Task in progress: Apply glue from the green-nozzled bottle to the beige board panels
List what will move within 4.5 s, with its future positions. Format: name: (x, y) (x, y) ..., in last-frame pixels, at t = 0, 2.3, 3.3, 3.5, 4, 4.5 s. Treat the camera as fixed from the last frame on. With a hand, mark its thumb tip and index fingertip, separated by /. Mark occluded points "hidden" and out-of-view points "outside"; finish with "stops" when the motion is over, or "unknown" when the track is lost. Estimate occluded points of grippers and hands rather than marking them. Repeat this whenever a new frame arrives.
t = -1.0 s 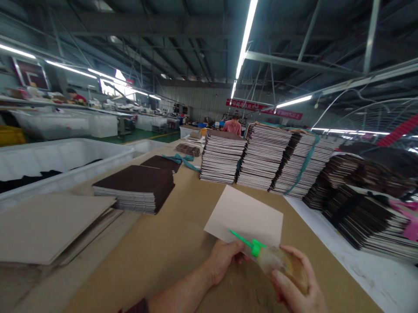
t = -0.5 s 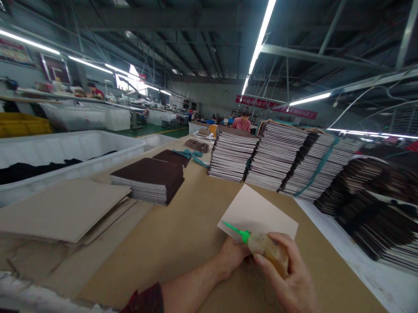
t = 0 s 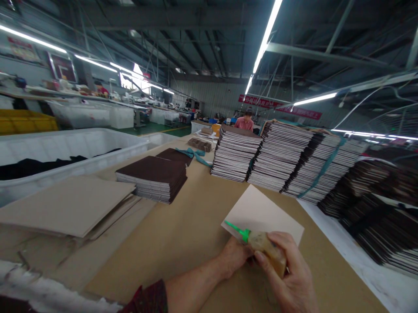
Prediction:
glue bottle with green nozzle: (265, 249) (266, 251) (281, 241) (283, 241) (278, 245) (288, 239)
beige board panel: (263, 222) (265, 225) (263, 234) (263, 233) (265, 230) (261, 232)
left hand: (264, 246)/(263, 244) (268, 252)/(265, 254) (266, 253)/(266, 257) stops
right hand: (263, 252)/(268, 241) (266, 256)/(270, 244) (279, 246)/(284, 234) (280, 246)/(286, 233) (278, 249)/(282, 236) (285, 244)/(291, 234)

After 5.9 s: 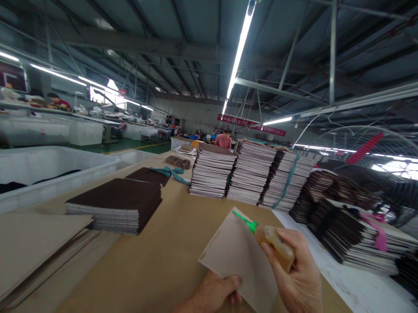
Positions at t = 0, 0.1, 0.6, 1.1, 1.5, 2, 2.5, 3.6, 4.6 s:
glue bottle with green nozzle: (272, 243) (271, 243) (279, 247) (280, 249) (291, 260) (299, 266) (314, 279) (332, 299) (334, 308)
left hand: (240, 280)/(241, 292) (240, 280)/(241, 292) (239, 280)/(240, 294) (241, 280)/(240, 298) (242, 280)/(240, 303) (243, 277)/(240, 301) (243, 278)/(239, 303) (240, 273)/(238, 299) (239, 272)/(237, 296)
right hand: (268, 247)/(274, 237) (269, 247)/(274, 237) (273, 251)/(280, 239) (278, 256)/(284, 243) (287, 265)/(293, 252) (297, 271)/(302, 260) (307, 280)/(314, 269) (328, 300)/(336, 290) (329, 307)/(336, 297)

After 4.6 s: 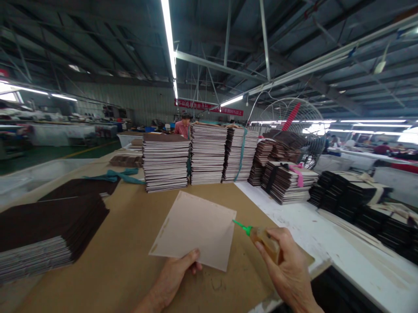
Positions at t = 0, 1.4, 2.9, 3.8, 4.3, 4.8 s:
glue bottle with green nozzle: (264, 243) (265, 256) (264, 261) (263, 269) (260, 281) (259, 278)
left hand: (198, 249)/(200, 269) (197, 248)/(199, 264) (198, 249)/(199, 262) (198, 250)/(199, 260) stops
right hand: (261, 244)/(266, 234) (262, 259)/(267, 249) (261, 269)/(265, 257) (259, 276)/(263, 261) (258, 282)/(260, 264) (258, 288)/(259, 270)

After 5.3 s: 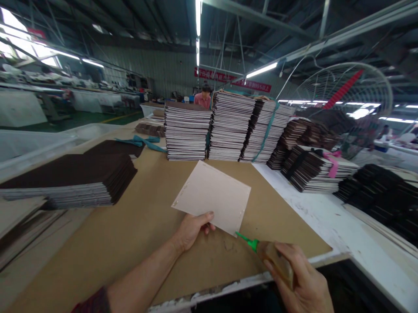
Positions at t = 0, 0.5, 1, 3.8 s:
glue bottle with green nozzle: (274, 260) (271, 262) (280, 241) (307, 234)
beige board panel: (213, 197) (211, 197) (214, 199) (276, 169)
left hand: (213, 214)/(213, 220) (213, 213)/(212, 221) (213, 214)/(213, 221) (230, 213)/(226, 216)
right hand: (271, 263)/(273, 247) (269, 266)/(271, 251) (276, 246)/(281, 235) (313, 233)/(309, 232)

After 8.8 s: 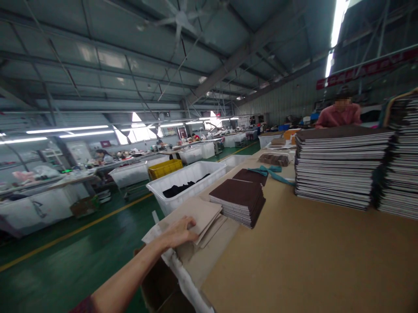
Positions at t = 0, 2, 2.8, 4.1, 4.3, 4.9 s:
glue bottle with green nozzle: hidden hidden hidden (396, 279) (386, 282) (384, 285)
beige board panel: (189, 217) (371, 247) (395, 274) (384, 249) (378, 247) (377, 248)
left hand: (195, 236)/(196, 227) (311, 248)/(312, 243) (335, 256)/(328, 249) (357, 260)/(365, 260) (357, 262)/(363, 261) (361, 265)/(364, 265)

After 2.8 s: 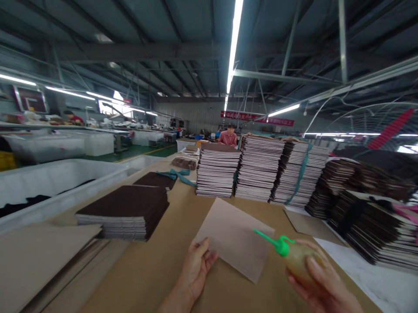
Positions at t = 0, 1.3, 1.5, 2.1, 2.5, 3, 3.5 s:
glue bottle with green nozzle: (303, 262) (232, 241) (228, 246) (227, 249) (229, 246) (231, 246) (236, 242)
beige board panel: (234, 237) (231, 224) (229, 224) (228, 225) (229, 225) (231, 225) (232, 227)
left hand: (210, 241)/(207, 237) (219, 238)/(223, 236) (219, 239)/(222, 237) (220, 240)/(223, 239) (221, 241)/(224, 240) stops
right hand: (300, 250)/(292, 239) (230, 246)/(233, 234) (227, 250)/(230, 236) (229, 253)/(229, 240) (230, 252)/(230, 239) (233, 252)/(232, 239) (238, 249)/(237, 236)

